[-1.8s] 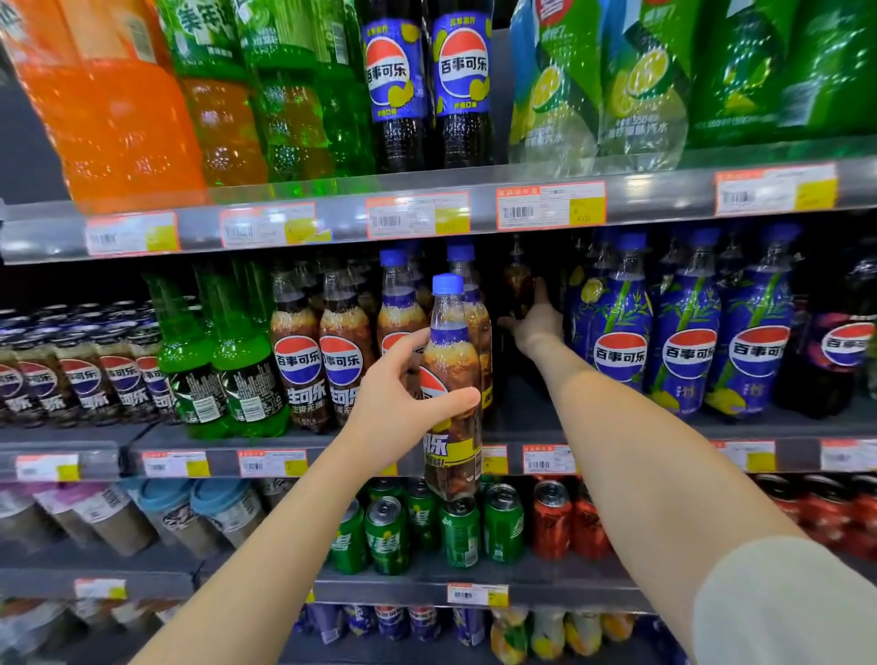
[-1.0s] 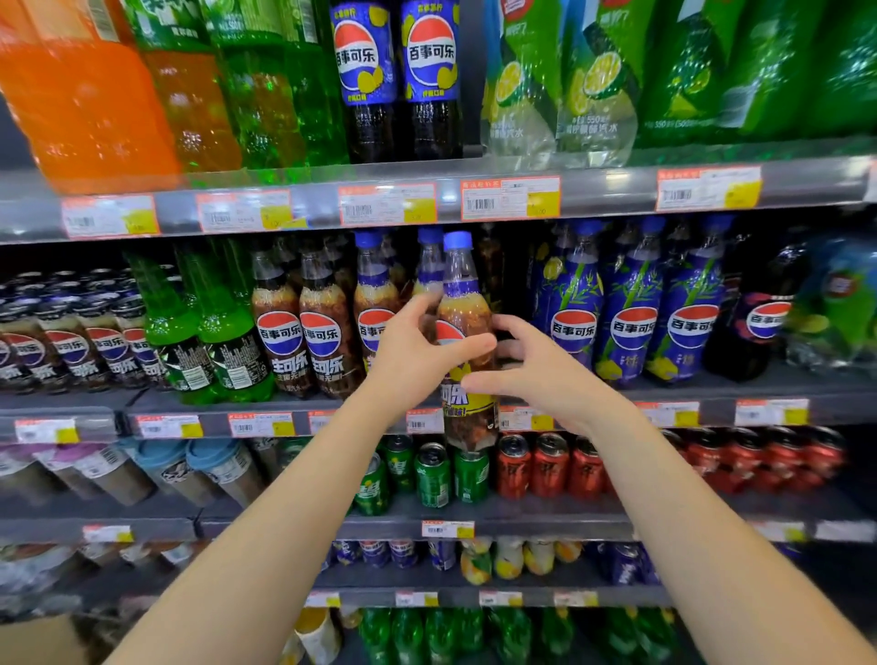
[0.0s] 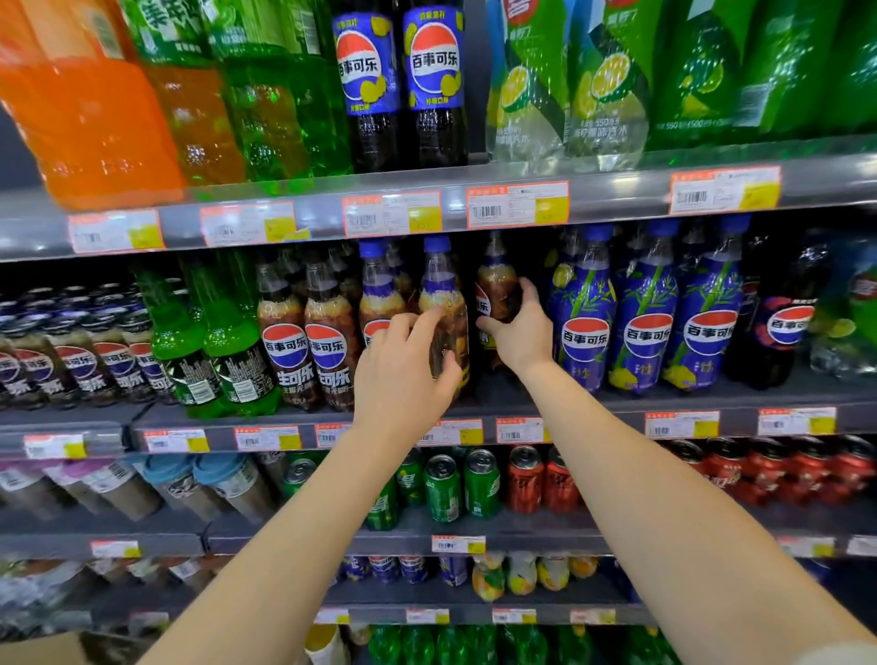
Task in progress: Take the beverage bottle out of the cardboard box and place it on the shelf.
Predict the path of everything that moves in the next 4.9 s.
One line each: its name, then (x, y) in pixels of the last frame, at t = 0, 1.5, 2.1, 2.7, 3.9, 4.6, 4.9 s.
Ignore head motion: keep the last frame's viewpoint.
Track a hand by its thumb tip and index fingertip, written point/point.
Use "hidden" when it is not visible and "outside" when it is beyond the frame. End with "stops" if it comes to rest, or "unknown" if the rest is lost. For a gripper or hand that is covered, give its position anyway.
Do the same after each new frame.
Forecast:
left hand: (447, 354)/(435, 313) (424, 414)/(414, 387) outside/(103, 653) outside outside outside outside
right hand: (480, 318)/(520, 279) (490, 396)/(486, 361) (245, 626)/(240, 559) outside outside outside outside

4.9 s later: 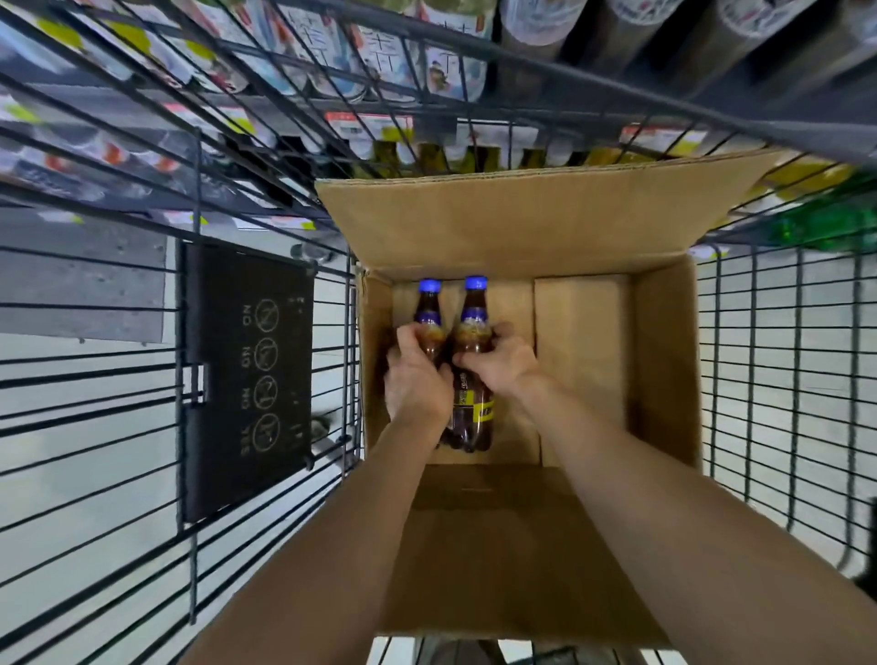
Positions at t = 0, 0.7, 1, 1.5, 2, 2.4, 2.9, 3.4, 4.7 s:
blue-capped Pepsi bottle with amber label: (430, 357) (453, 365) (550, 360) hidden hidden hidden hidden hidden hidden
blue-capped Pepsi bottle with amber label: (473, 365) (526, 365) (772, 373) hidden hidden hidden hidden hidden hidden
left hand: (443, 366)/(414, 332) (486, 372)/(440, 321) (617, 416)/(550, 278) unknown
right hand: (456, 360)/(484, 333) (496, 377)/(523, 332) (676, 404)/(735, 285) unknown

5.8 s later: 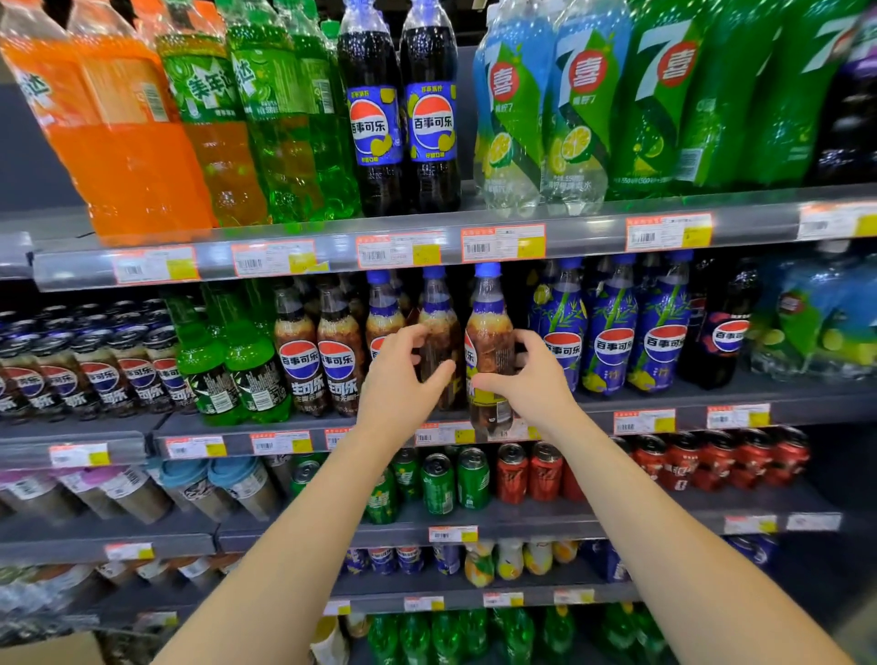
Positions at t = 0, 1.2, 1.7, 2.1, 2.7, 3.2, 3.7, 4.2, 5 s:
blue-capped Pepsi bottle with amber label: (489, 350) (492, 339) (491, 338) (484, 339) (487, 341) (490, 340) (493, 339) (488, 337) (489, 327)
left hand: (454, 358)/(428, 322) (400, 362)/(380, 341) (410, 359)/(394, 339) (411, 361)/(395, 339) (413, 360)/(398, 340) (421, 361)/(405, 338) (425, 363)/(409, 336) (396, 364)/(378, 339) (392, 350)/(362, 315)
right hand: (471, 376)/(500, 335) (474, 360)/(506, 321) (472, 334)/(511, 300) (473, 344)/(498, 301) (480, 345)/(486, 314) (478, 345)/(502, 312) (477, 351)/(505, 307) (461, 334)/(488, 308) (430, 315)/(455, 278)

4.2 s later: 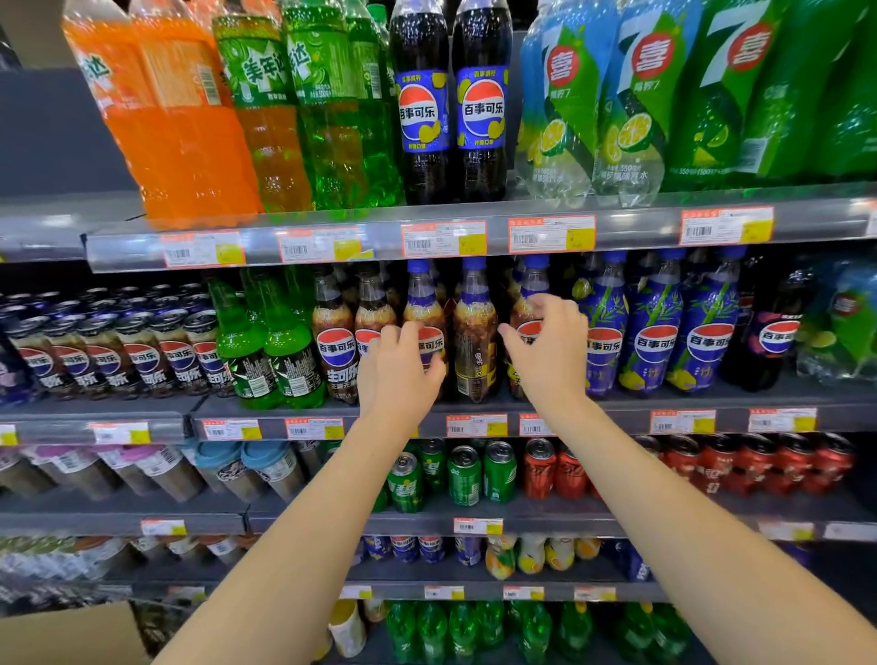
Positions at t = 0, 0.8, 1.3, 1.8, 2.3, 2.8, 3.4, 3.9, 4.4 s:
left hand: (434, 355)/(416, 329) (429, 341)/(400, 304) (424, 338)/(400, 305) (423, 330)/(392, 294) (424, 349)/(399, 304) (426, 354)/(403, 305) (433, 353)/(406, 308) (434, 358)/(400, 320) (480, 376)/(457, 380)
right hand: (501, 327)/(530, 302) (469, 307)/(496, 270) (466, 318)/(493, 273) (477, 318)/(492, 271) (464, 330)/(486, 276) (465, 329)/(488, 272) (476, 318)/(487, 273) (520, 333)/(546, 315) (513, 367)/(550, 335)

